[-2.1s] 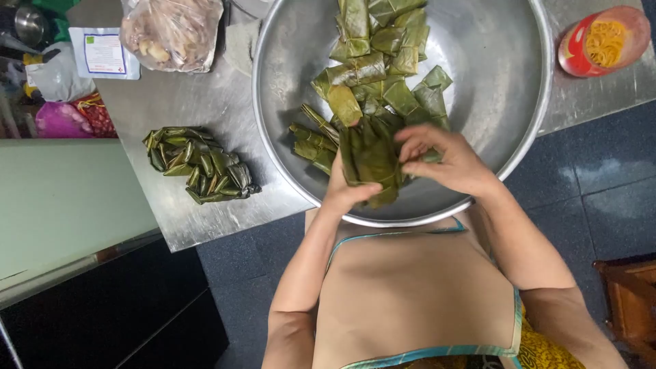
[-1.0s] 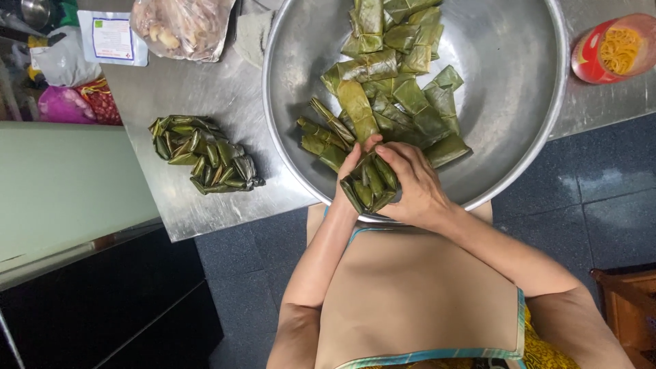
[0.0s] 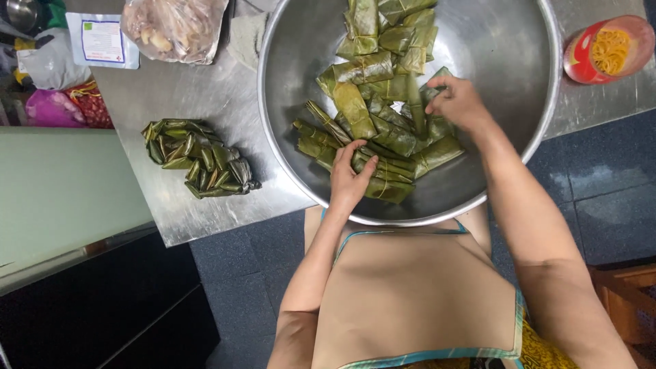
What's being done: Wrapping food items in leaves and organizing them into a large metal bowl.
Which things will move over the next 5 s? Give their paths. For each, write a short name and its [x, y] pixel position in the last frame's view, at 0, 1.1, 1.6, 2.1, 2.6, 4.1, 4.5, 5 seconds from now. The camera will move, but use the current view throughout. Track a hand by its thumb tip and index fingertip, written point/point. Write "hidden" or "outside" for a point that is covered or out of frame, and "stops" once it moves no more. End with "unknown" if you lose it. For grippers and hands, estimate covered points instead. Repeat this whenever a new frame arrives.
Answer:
bundle of leaf-wrapped parcels: [383, 174] [385, 176] [382, 183] [382, 182] [381, 175] [401, 174] [398, 182] [410, 188]
green leaf-wrapped parcel: [416, 103] [407, 131] [396, 176] [390, 175] [382, 171] hidden hidden hidden
yellowish leaf-wrapped parcel: [354, 110] [354, 110] [354, 110] [354, 110] [354, 110] [397, 112] [431, 155] [435, 166]
left hand: [376, 159]/[366, 143] [376, 174]/[374, 177] [369, 175]/[373, 175] [372, 180]/[372, 181] [379, 181]/[377, 179] [391, 176]/[386, 171] [382, 164]/[386, 167] [395, 173]/[398, 176]
right hand: [438, 105]/[429, 86] [433, 141]/[418, 123] [410, 186]/[395, 174] [413, 183]/[401, 173] [391, 188]/[390, 187] [398, 133]/[415, 112] [447, 171]/[442, 155] [445, 150]/[438, 149]

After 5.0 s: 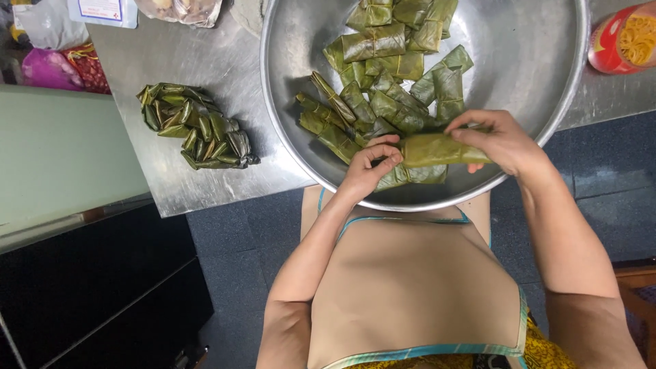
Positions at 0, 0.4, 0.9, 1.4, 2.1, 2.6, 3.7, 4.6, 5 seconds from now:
bundle of leaf-wrapped parcels: [412, 172] [415, 173] [420, 161] [417, 159] [408, 159] [396, 144] [442, 44] [500, 79] [500, 79]
yellowish leaf-wrapped parcel: [441, 150] [436, 156] [417, 151] [413, 151] [405, 144] [392, 122] hidden hidden hidden
ribbed olive leaf-wrapped parcel: hidden hidden hidden hidden hidden hidden hidden [432, 108] [601, 108]
left hand: [398, 156]/[401, 159] [403, 164]/[406, 156] [415, 175]/[421, 157] [413, 178]/[395, 132] [402, 156]/[393, 133] [360, 133]/[370, 108] [332, 86]/[324, 62] [418, 119]/[404, 86] [458, 125]/[455, 126]
right hand: [452, 134]/[444, 133] [442, 140]/[438, 138] [416, 123]/[413, 119] [426, 150]/[420, 113] [416, 176]/[415, 120] [422, 120]/[410, 103] [441, 68]/[457, 4] [422, 148]/[443, 100] [594, 131]/[619, 112]

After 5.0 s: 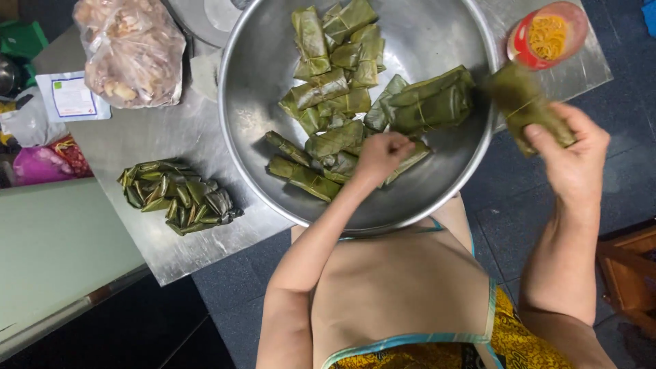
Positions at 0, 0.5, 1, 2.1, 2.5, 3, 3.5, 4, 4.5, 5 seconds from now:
bundle of leaf-wrapped parcels: [430, 103] [438, 79] [436, 70] [399, 150] [389, 135] [396, 144] [407, 147] [409, 147] [400, 142] [394, 130]
ribbed olive leaf-wrapped parcel: [527, 108] [502, 115] [489, 117] [427, 121] [412, 154] [421, 142] [422, 140] [422, 140] [405, 134] hidden
left hand: [414, 145]/[412, 145] [421, 98]/[416, 120] [413, 81]/[420, 84] [382, 134]/[378, 136] [383, 122]/[382, 127] [387, 120]/[386, 127] [396, 131]/[396, 132] [396, 136]/[392, 144] [397, 138]/[400, 135] [388, 164]/[383, 155]
right hand: [527, 129]/[543, 108] [510, 122]/[521, 106] [497, 124]/[507, 108] [449, 113]/[452, 105] [423, 157]/[427, 138] [435, 145]/[441, 133] [437, 144]/[451, 134] [438, 146]/[453, 136] [412, 139]/[426, 130] [416, 111]/[419, 107]

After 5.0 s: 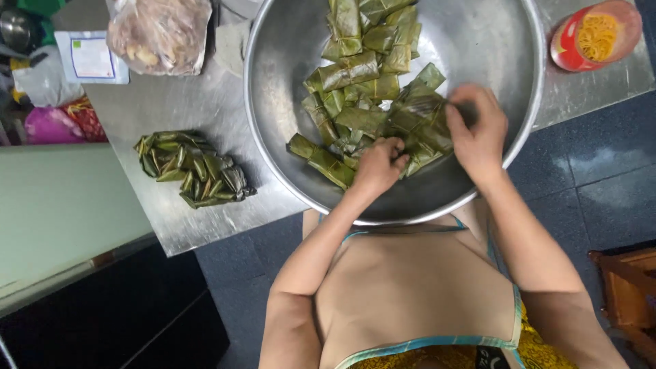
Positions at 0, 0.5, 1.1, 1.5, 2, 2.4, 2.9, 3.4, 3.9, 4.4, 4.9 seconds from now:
bundle of leaf-wrapped parcels: [423, 123] [432, 111] [430, 110] [408, 135] [389, 143] [407, 134] [396, 133] [402, 131] [400, 132] [410, 122] [428, 132]
glossy leaf-wrapped parcel: [348, 72] [348, 72] [348, 72] [348, 72] [347, 77] [396, 66] [412, 120] [410, 123] [409, 127] [408, 131] [479, 99]
left hand: [409, 158]/[404, 148] [417, 136]/[414, 125] [419, 129]/[413, 129] [391, 150]/[389, 153] [398, 151]/[397, 151] [385, 134]/[389, 134] [388, 146]/[392, 146] [390, 149]/[388, 157] [384, 142]/[378, 152] [307, 116]/[309, 107] [436, 86]/[444, 66]
right hand: [447, 106]/[451, 101] [439, 122]/[455, 63] [422, 123]/[445, 71] [405, 133]/[404, 94] [355, 92]/[348, 60] [408, 86]/[414, 54] [410, 164]/[416, 134] [394, 166]/[389, 138] [400, 166]/[401, 158] [456, 147]/[454, 137] [497, 101]/[514, 80]

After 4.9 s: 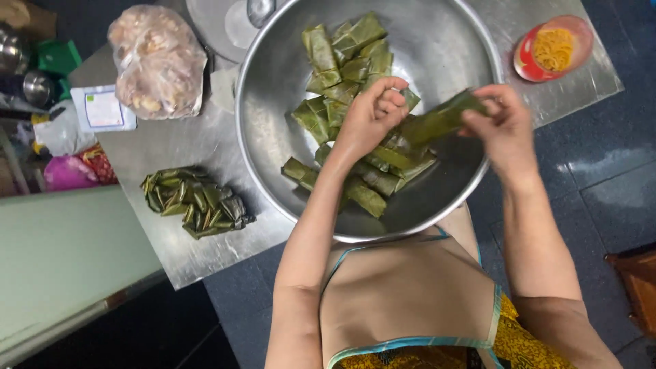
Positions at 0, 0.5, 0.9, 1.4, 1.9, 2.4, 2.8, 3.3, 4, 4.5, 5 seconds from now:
bundle of leaf-wrapped parcels: [405, 149] [407, 150] [396, 161] [396, 155] [396, 145] [405, 123] [358, 171] [342, 168] [355, 168] [348, 180] [355, 184]
glossy leaf-wrapped parcel: [446, 116] [461, 131] [424, 149] [400, 136] hidden hidden hidden hidden hidden hidden hidden
left hand: [404, 107]/[408, 90] [393, 139]/[389, 144] [394, 142]/[394, 140] [392, 147]/[390, 146] [370, 162]/[350, 134] [399, 167]/[375, 120] [309, 152]/[345, 130] [306, 160]/[341, 146] [308, 154]/[336, 141] [314, 154]/[341, 138] [318, 163]/[344, 143]
right hand: [463, 116]/[474, 97] [480, 137]/[484, 115] [436, 155]/[439, 138] [409, 163]/[419, 150] [401, 139]/[416, 97] [414, 133]/[424, 73] [360, 213]/[386, 134] [321, 185]/[308, 157] [371, 178]/[368, 114] [359, 205]/[349, 162] [367, 202]/[353, 170]

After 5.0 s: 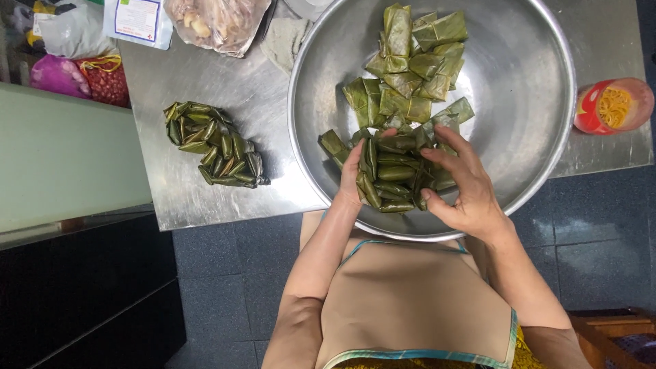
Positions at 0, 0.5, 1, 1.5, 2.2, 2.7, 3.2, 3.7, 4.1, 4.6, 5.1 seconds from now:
bundle of leaf-wrapped parcels: [397, 171] [397, 172] [399, 172] [399, 171] [386, 156] [363, 194] [194, 223] [155, 161] [187, 153] stops
light green leaf-wrapped parcel: [439, 79] [439, 79] [439, 79] [439, 79] [439, 79] [439, 79] [439, 79] [439, 79] [439, 79] [449, 70] [466, 43]
long leaf-wrapped parcel: hidden hidden hidden hidden hidden hidden hidden hidden [356, 151] [348, 136] [344, 141]
left hand: [364, 140]/[395, 128] [366, 140]/[397, 129] [367, 141]/[399, 130] [367, 140]/[397, 127] [350, 149]/[366, 127] [353, 184]/[358, 138] [228, 224]/[203, 217] [184, 155]/[156, 187] [195, 177]/[149, 192] [362, 171]/[354, 125] [346, 142]/[330, 131]
right hand: [420, 189]/[423, 153] [424, 178]/[422, 151] [428, 171]/[427, 152] [405, 197]/[431, 148] [420, 182]/[446, 89] [392, 182]/[371, 144] [426, 144]/[418, 111] [482, 171]/[485, 149] [467, 146]/[478, 120] [423, 88]/[452, 56] [474, 66]/[466, 45]

